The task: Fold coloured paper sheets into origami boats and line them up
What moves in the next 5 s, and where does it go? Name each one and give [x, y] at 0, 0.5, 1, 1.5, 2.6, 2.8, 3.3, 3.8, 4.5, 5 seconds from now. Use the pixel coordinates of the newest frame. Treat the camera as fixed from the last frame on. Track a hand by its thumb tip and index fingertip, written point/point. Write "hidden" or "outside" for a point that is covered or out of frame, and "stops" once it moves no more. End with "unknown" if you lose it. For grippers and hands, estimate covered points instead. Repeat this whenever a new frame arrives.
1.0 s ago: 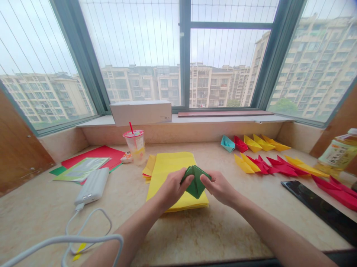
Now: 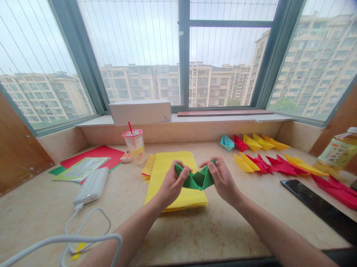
green origami paper boat: [197, 179] [200, 168] [206, 185] [200, 167] [196, 170] [198, 170] [201, 184] [203, 178] [197, 168] [192, 176]
left hand: [188, 167]/[185, 170] [183, 169]/[180, 173] [211, 217]/[215, 184] [196, 178]/[191, 159] [195, 176]/[190, 183] [194, 176]/[191, 183] [189, 176]/[191, 166] [192, 181]/[194, 173] [189, 170]/[192, 167] [194, 175]/[196, 173]
right hand: [210, 163]/[209, 165] [225, 156]/[222, 157] [223, 167]/[223, 165] [200, 172]/[197, 168] [201, 172]/[198, 175] [201, 173]/[198, 177] [199, 179]/[195, 173] [203, 177]/[196, 178] [200, 170]/[200, 180] [199, 171]/[192, 173]

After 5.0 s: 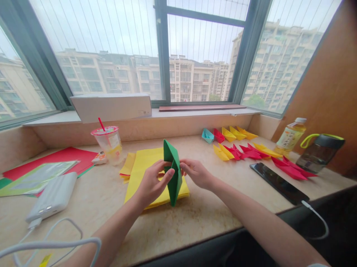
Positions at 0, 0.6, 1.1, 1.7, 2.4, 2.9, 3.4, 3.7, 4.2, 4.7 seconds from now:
green origami paper boat: [173, 171] [171, 169] [160, 161] [174, 147] [187, 141] [195, 138] stops
yellow paper sheet: [153, 171] [153, 171] [153, 171] [153, 171] [153, 171] [153, 171] [156, 177] [162, 178] [164, 164] [167, 163]
left hand: [174, 170]/[177, 168] [174, 167]/[171, 166] [162, 158]/[162, 162] [162, 160]/[163, 158] [164, 164]/[164, 175] [164, 164]/[163, 173] [139, 170]/[138, 171] [141, 165]/[141, 167] [146, 155]/[138, 144] [144, 156]/[141, 148]
right hand: [179, 165]/[173, 168] [178, 170]/[177, 156] [172, 196]/[167, 180] [187, 162]/[185, 159] unknown

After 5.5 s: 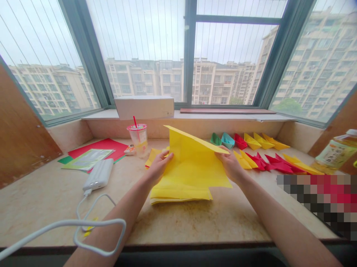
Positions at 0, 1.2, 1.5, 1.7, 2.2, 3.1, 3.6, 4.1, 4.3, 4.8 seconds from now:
yellow paper sheet: [195, 157] [198, 172] [195, 170] [193, 165] [195, 161] [185, 148] [191, 152] [193, 174] [191, 178] [185, 182]
left hand: [177, 154]/[178, 151] [179, 164]/[179, 163] [178, 161]/[180, 161] [170, 149]/[172, 142] [179, 157]/[179, 146] [184, 162]/[189, 155] [186, 159]/[187, 154] [188, 164]/[188, 159] [188, 166]/[188, 160] [186, 163]/[187, 161]
right hand: [215, 152]/[213, 150] [214, 153]/[213, 149] [211, 158]/[205, 157] [209, 157]/[205, 153] [212, 152]/[209, 147] [199, 173]/[190, 169] [198, 166]/[195, 161] unknown

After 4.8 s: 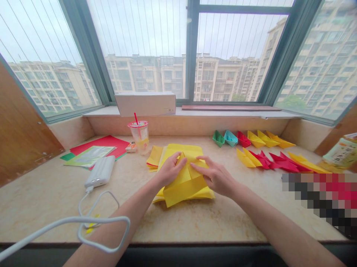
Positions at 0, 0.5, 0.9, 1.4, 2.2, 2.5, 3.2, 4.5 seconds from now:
yellow paper sheet: [187, 180] [192, 176] [187, 150] [198, 155] [190, 157] [191, 158] [188, 157] [187, 157]
left hand: [188, 160]/[189, 159] [190, 158]/[187, 157] [176, 149]/[171, 151] [200, 170]/[197, 161] [194, 163]/[194, 161] [192, 161]/[193, 157] [180, 152]/[192, 154] [175, 150]/[170, 145]
right hand: [204, 175]/[190, 166] [202, 159]/[206, 148] [198, 163]/[207, 143] [204, 159]/[208, 141] [202, 167]/[195, 154] [198, 171]/[190, 158] [205, 167]/[194, 158] [200, 179]/[193, 162]

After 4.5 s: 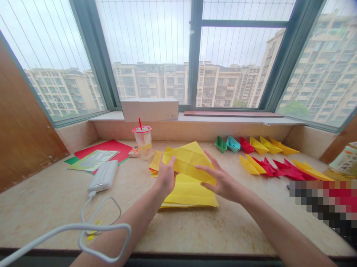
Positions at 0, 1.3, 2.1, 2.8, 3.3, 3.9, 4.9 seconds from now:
yellow paper sheet: [190, 162] [205, 153] [202, 149] [200, 149] stops
left hand: [178, 155]/[173, 150] [190, 161]/[182, 155] [186, 161]/[185, 154] [181, 159]/[178, 151] [178, 157]/[177, 152] [180, 156]/[181, 155] [184, 159]/[182, 151]
right hand: [203, 185]/[196, 168] [230, 151]/[237, 152] [230, 150]/[233, 145] [222, 155]/[219, 157] [219, 156]/[216, 158] [223, 155]/[222, 154] [222, 154]/[221, 147]

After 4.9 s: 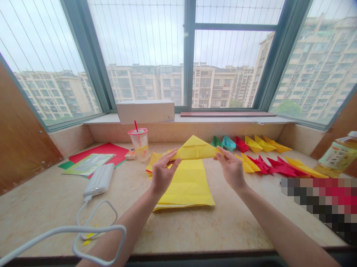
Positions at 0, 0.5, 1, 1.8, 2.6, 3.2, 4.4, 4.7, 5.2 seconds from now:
yellow paper sheet: [195, 149] [196, 147] [195, 151] [192, 151] [192, 166] [196, 170] [197, 170] [201, 178] [194, 167]
left hand: [180, 160]/[178, 152] [176, 158]/[179, 154] [193, 167]/[193, 162] [186, 161]/[185, 157] [197, 171]/[198, 177] [199, 176]/[199, 181] [189, 165]/[184, 153] [195, 175]/[199, 167] [192, 168]/[190, 155]
right hand: [217, 154]/[216, 147] [220, 156]/[217, 149] [206, 169]/[201, 162] [206, 165]/[204, 153] [200, 169]/[199, 171] [207, 165]/[201, 159] [210, 160]/[209, 154] [208, 163]/[208, 158] [201, 171]/[195, 167]

